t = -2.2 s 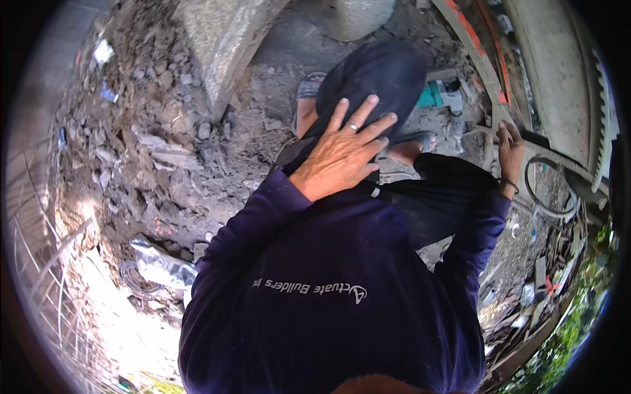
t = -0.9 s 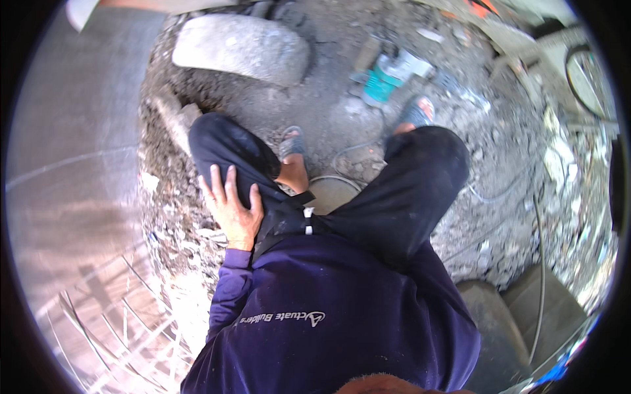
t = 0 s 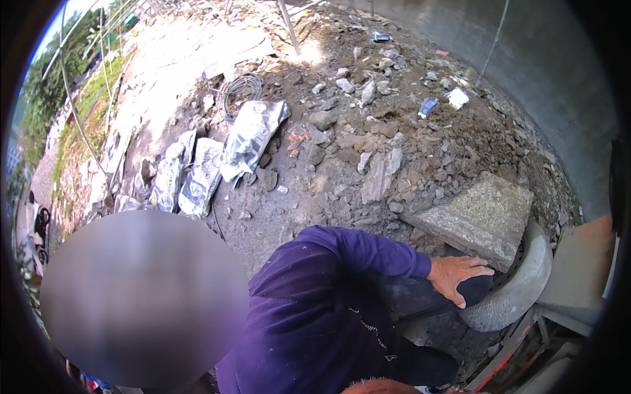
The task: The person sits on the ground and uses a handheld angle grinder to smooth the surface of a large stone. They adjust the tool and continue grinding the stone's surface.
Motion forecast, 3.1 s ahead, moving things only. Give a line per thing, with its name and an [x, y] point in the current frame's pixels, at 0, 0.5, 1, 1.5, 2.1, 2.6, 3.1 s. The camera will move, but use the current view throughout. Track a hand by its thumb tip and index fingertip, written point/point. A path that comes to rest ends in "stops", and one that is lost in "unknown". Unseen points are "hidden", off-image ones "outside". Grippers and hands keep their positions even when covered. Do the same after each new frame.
small orange cement-crusted scraper: hidden hidden hidden [487, 352] outside [435, 381] [459, 323]
left hand: [457, 305]/[492, 269] [463, 286]/[486, 249] [466, 293]/[493, 257] [463, 293]/[489, 258] [494, 310]/[505, 294] [534, 284]/[547, 262] [533, 287]/[548, 264]
right hand: [487, 365]/[487, 356] [506, 338]/[515, 323] [502, 342]/[504, 333] [495, 349]/[497, 342] outside [433, 384]/[437, 382] [453, 331]/[458, 326]

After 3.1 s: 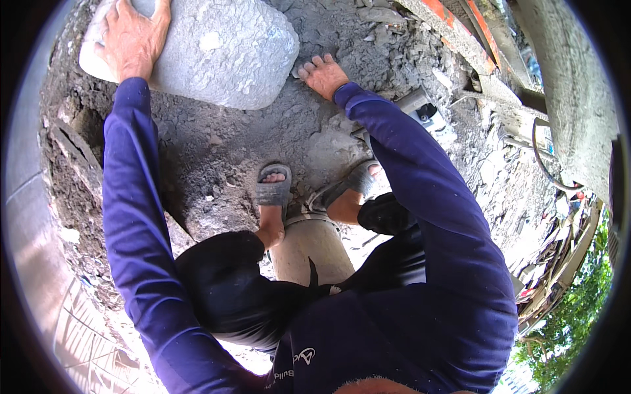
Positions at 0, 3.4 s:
small orange cement-crusted scraper: [299, 71] [285, 83]
right hand: [313, 77]/[304, 70] [285, 96]/[286, 86]

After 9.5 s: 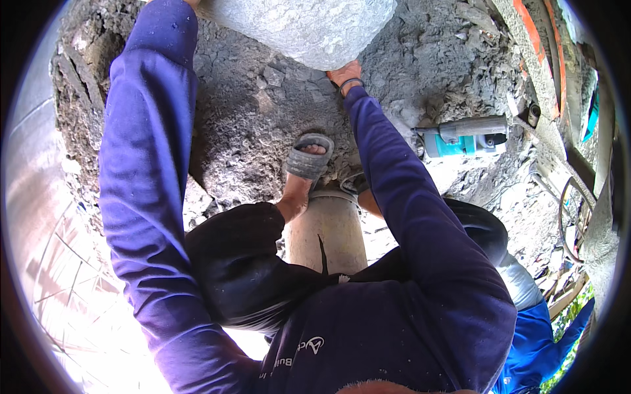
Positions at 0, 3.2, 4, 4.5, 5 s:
small orange cement-crusted scraper: hidden [292, 76] [291, 78] [270, 79] [253, 57]
right hand: [322, 65]/[332, 60] [299, 88]/[298, 73] [302, 96]/[300, 77] [268, 88]/[275, 72] [235, 79]/[244, 68]

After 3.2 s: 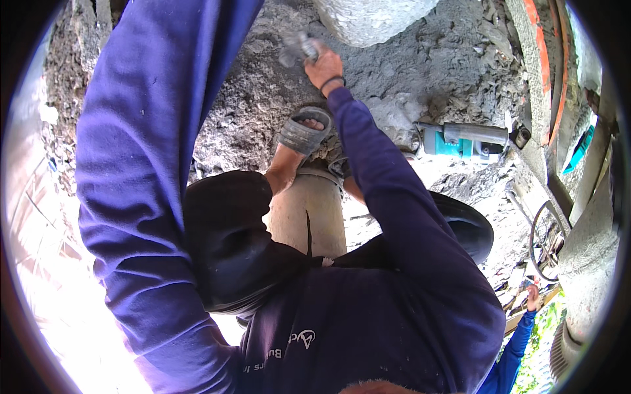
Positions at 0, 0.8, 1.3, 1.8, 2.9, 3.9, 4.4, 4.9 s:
small orange cement-crusted scraper: [303, 47] [303, 48] [279, 45] [269, 19] hidden hidden [321, 42] [289, 32]
right hand: [307, 60]/[309, 46] [309, 68]/[312, 50] [276, 53]/[286, 39] [244, 37]/[256, 28] [365, 22]/[374, 18] [348, 36]/[357, 30] [315, 47]/[326, 50] [282, 41]/[288, 21]

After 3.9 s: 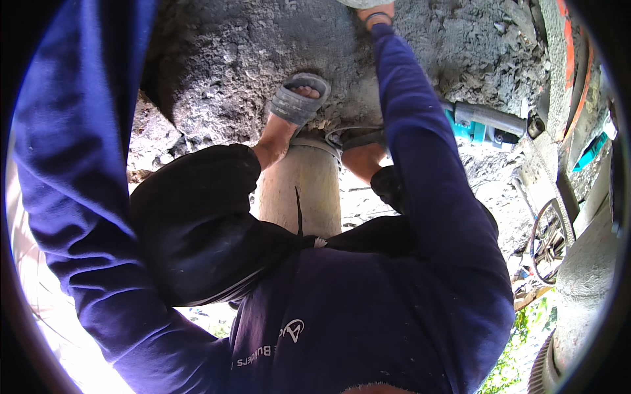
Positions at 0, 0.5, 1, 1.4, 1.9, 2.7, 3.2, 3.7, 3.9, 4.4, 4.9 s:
small orange cement-crusted scraper: hidden [318, 4] outside [266, 8] [274, 38] [262, 21] [173, 40] [214, 10] [169, 42] [277, 13] [356, 13]
left hand: [304, 110]/[307, 87] [304, 108]/[307, 86] [303, 108]/[305, 87] [303, 107]/[305, 87] [302, 112]/[304, 92] [302, 113]/[304, 94] [304, 116]/[308, 98] [305, 117]/[309, 99] [306, 118]/[309, 100] [302, 113]/[308, 94] [304, 109]/[307, 92]
right hand: outside [312, 10]/[325, 12] [273, 4]/outside [259, 19]/outside [266, 57]/[284, 38] [243, 33]/[255, 17] [172, 51]/[180, 33] [201, 29]/[204, 23] [170, 56]/[173, 44] outside [346, 5]/[352, 0]

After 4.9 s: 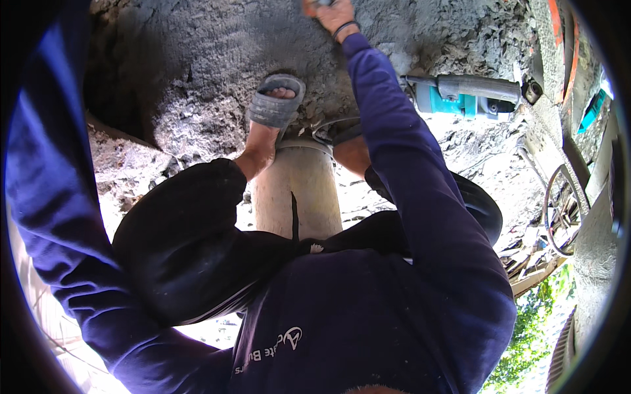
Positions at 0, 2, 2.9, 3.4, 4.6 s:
small orange cement-crusted scraper: [322, 3] [271, 54] [352, 140] [369, 161] hidden
right hand: outside [273, 69]/[277, 37] [408, 156]/[405, 152] [367, 161]/[370, 155] [487, 255]/[488, 250]

